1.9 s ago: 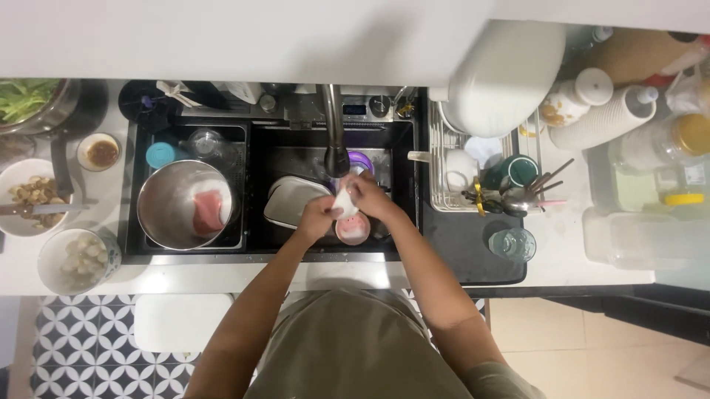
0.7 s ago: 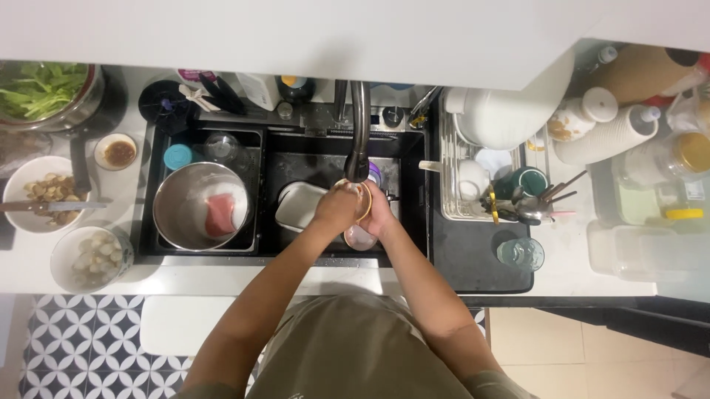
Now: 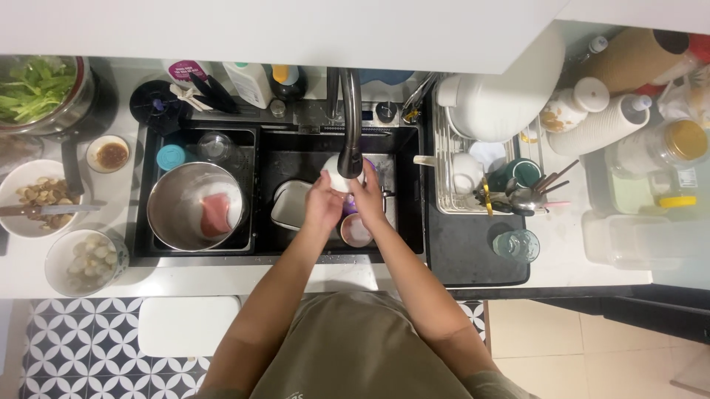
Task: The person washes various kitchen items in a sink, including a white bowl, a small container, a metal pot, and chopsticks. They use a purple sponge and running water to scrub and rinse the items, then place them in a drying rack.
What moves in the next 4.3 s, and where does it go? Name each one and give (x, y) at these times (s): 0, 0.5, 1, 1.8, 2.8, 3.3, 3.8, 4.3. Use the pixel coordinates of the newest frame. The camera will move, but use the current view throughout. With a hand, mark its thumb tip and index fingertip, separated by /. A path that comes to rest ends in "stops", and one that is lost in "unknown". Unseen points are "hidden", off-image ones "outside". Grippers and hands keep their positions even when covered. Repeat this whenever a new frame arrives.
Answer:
small white bowl: (341, 175) (352, 188) (344, 191) (344, 193) (488, 167) (471, 170) stops
small white bowl: (356, 231) (356, 231) (356, 231) (356, 231) (353, 231) (350, 229) (356, 207) (336, 192)
left hand: (327, 170)/(334, 171) (361, 203)/(365, 193) (358, 197)/(360, 189) (351, 216)/(330, 170) (473, 177)/(516, 157) (464, 179)/(481, 157) (356, 212)/(346, 211) (317, 179)/(322, 181)
right hand: (350, 179)/(359, 159) (372, 170)/(349, 172) (355, 173)/(338, 178) (353, 173)/(344, 179) (362, 237)/(361, 239) (357, 235)/(368, 230) (364, 196)/(354, 191) (365, 189)/(361, 186)

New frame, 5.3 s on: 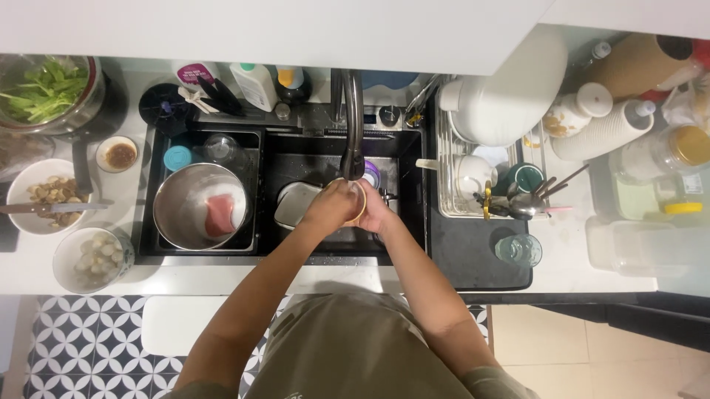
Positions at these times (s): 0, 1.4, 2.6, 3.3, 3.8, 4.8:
small white bowl: (352, 202) (359, 205) (489, 177) (483, 179) stops
left hand: (351, 212)/(351, 208) (353, 210)/(349, 195) (459, 196)/(496, 164) (312, 250)/(312, 252) (345, 209)/(335, 202) (342, 188)/(341, 187)
right hand: (355, 182)/(341, 193) (371, 184)/(356, 191) (396, 227)/(388, 231) (358, 184)/(355, 174) (378, 211)/(377, 212) (342, 191)/(342, 192)

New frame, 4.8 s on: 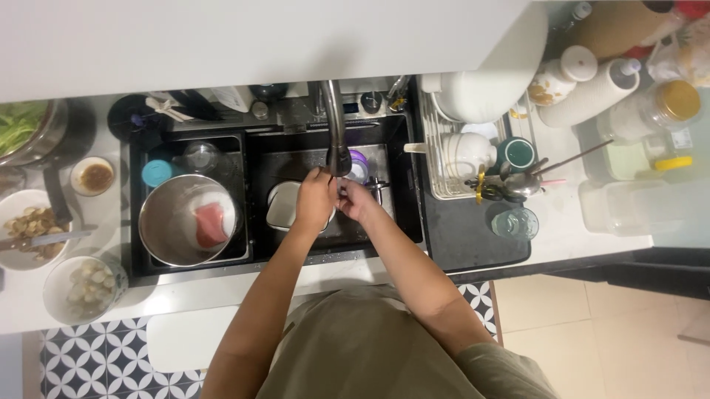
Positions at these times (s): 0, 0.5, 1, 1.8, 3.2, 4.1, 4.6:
metal spoon: (337, 191) (346, 196) (484, 144) hidden hidden hidden hidden
clear drinking glass: hidden hidden hidden (347, 192) (342, 192) (334, 193) (332, 192)
left hand: (333, 178)/(331, 177) (341, 201)/(348, 192) (460, 151)/(469, 143) (351, 221)/(350, 229) (332, 206)/(326, 185) (343, 211)/(335, 185) (343, 214)/(333, 185)
right hand: (334, 180)/(333, 181) (343, 185)/(343, 186) (367, 197)/(365, 203) (352, 191)/(349, 182) (356, 181)/(350, 193) (334, 182)/(332, 198) (327, 179)/(332, 199)

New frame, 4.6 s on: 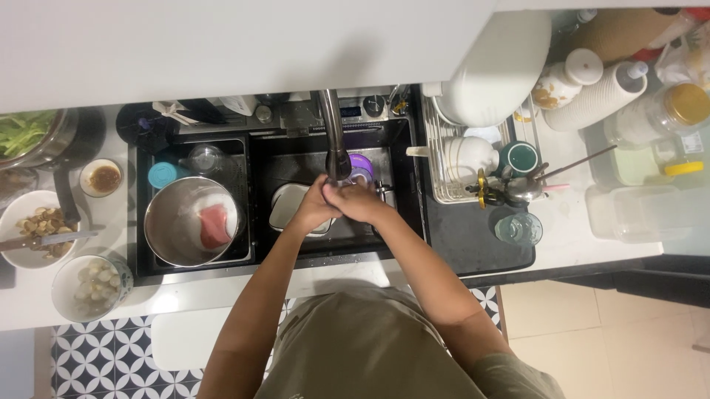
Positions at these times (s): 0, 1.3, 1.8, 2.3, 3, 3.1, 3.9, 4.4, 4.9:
clear drinking glass: (333, 194) (342, 190) (323, 196) (388, 205) (538, 128) (532, 129) (524, 122) stops
clear drinking glass: (359, 177) (359, 177) (359, 177) (359, 177) hidden hidden hidden (356, 190) (335, 199)
left hand: (344, 217)/(335, 187) (350, 197)/(337, 166) (336, 207)/(312, 186) (393, 225)/(382, 194) (527, 125)/(541, 123) (518, 123)/(528, 124) (522, 137)/(523, 117) (331, 240)/(333, 238) (333, 210)/(320, 190)
right hand: (326, 182)/(332, 201) (343, 174)/(341, 175) (345, 187)/(341, 199) (370, 220)/(367, 219) (381, 220)/(378, 226) (380, 221)/(380, 229) (375, 214)/(373, 216) (355, 203)/(357, 204) (345, 177)/(343, 186)

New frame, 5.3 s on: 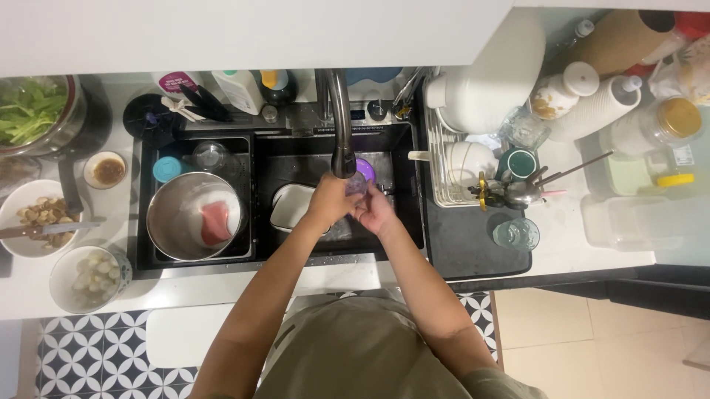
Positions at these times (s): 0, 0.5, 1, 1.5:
clear drinking glass: (355, 186) (333, 185) (339, 190) (344, 191)
left hand: (359, 198)/(352, 174) (345, 205)/(338, 176) (347, 211)/(347, 180) (350, 212)/(352, 186)
right hand: (367, 179)/(354, 184) (338, 179)/(338, 193) (336, 176)/(336, 193) (344, 177)/(348, 198)

